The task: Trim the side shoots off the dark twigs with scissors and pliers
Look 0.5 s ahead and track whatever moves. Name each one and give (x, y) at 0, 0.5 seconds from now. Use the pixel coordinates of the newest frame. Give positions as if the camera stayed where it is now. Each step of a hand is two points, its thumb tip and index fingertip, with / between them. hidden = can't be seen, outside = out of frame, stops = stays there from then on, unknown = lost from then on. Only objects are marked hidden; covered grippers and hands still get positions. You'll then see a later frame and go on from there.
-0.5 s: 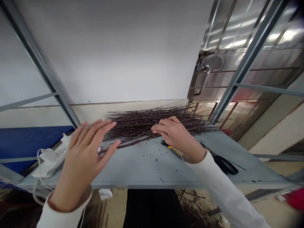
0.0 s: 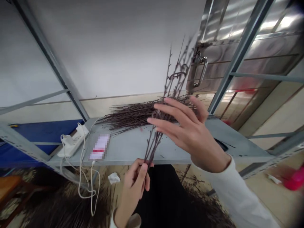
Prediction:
small bunch of dark twigs: (161, 114) (142, 113)
left hand: (145, 162)/(151, 166) (146, 149)/(152, 148)
right hand: (165, 124)/(154, 124) (152, 160)/(148, 156)

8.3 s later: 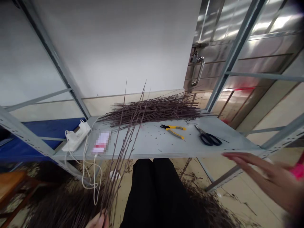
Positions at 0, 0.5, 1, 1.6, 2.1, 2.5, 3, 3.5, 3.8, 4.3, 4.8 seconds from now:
small bunch of dark twigs: hidden (148, 164) (160, 155) (159, 140) (158, 138) (156, 137) (160, 134) (160, 137) (155, 143) (158, 147) (165, 142)

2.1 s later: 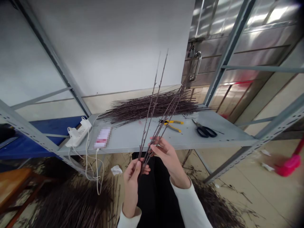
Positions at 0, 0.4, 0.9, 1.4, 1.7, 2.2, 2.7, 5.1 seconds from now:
black-handled scissors: (203, 130) (203, 130) (203, 130) (203, 130) (203, 130) (203, 130) (203, 130) (190, 137)
small bunch of dark twigs: (154, 130) (153, 129) (157, 127) (157, 129) (152, 135) (156, 140) (162, 135) hidden
left hand: (141, 161)/(144, 160) (143, 158)/(145, 160) (147, 154)/(146, 156) (141, 153)/(139, 157) (139, 159)/(137, 165) (143, 158)/(143, 157) (157, 148)/(156, 146) unknown
right hand: (152, 145)/(151, 140) (154, 143)/(155, 137) (154, 139)/(156, 134) (151, 139)/(153, 140) (147, 146)/(149, 144) (147, 160)/(145, 158) (148, 165)/(145, 160) (185, 135)/(184, 139)

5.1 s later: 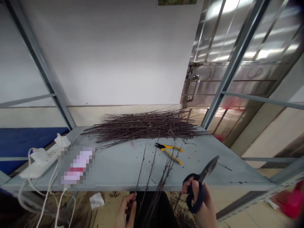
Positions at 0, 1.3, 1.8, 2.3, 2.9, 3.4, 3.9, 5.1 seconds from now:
black-handled scissors: (199, 184) (186, 182) (188, 185) (191, 190) (202, 198) (203, 197) (204, 196) (205, 189)
small bunch of dark twigs: hidden (156, 184) (157, 195) (157, 193) (161, 191) (163, 191) (159, 190) (156, 192)
right hand: (192, 181)/(189, 183) (178, 188)/(174, 184) unknown

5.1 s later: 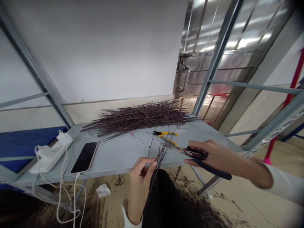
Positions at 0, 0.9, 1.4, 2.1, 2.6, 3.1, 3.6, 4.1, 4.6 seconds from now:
black-handled scissors: (194, 156) (186, 153) (187, 153) (183, 153) (187, 151) (199, 153) (214, 147) (198, 143) (196, 140)
small bunch of dark twigs: (158, 163) (159, 162) (160, 162) (163, 159) (162, 161) (159, 165) (161, 168) (168, 171) (160, 170)
left hand: (154, 162)/(157, 164) (161, 165)/(160, 170) (158, 162)/(162, 163) (156, 164)/(159, 157) (154, 162)/(157, 155) (148, 158)/(151, 155) (147, 158)/(152, 158) (148, 158)/(153, 162) (141, 160)/(148, 166)
right hand: (184, 160)/(197, 157) (180, 156)/(185, 153) (177, 155)/(187, 153) (174, 156)/(183, 151) (180, 148)/(187, 148) (191, 160)/(195, 149) (208, 147)/(212, 144) (185, 137)/(184, 135) (168, 140)/(168, 132)

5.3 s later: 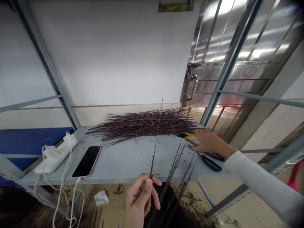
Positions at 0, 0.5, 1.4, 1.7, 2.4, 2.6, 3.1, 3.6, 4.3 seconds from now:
yellow-handled cutting pliers: (188, 137) (234, 124) (178, 169) (179, 169) (172, 163) (173, 165) (183, 184) (183, 183) (183, 181)
small bunch of dark twigs: (169, 182) (170, 190) (171, 196) (171, 196) (175, 199) (175, 199) (172, 200) (174, 202) (169, 200)
left hand: (151, 176)/(159, 186) (153, 171)/(158, 178) (157, 175)/(165, 183) (160, 177)/(167, 187) (161, 174)/(167, 185) (158, 172)/(163, 184) (154, 172)/(158, 184) (163, 175)/(168, 189) (153, 172)/(156, 186)
right hand: (194, 145)/(193, 136) (220, 128)/(224, 121) (183, 176)/(172, 163) (183, 175)/(175, 165) (171, 162)/(170, 154) (174, 167)/(170, 159) (185, 195)/(179, 192) unknown

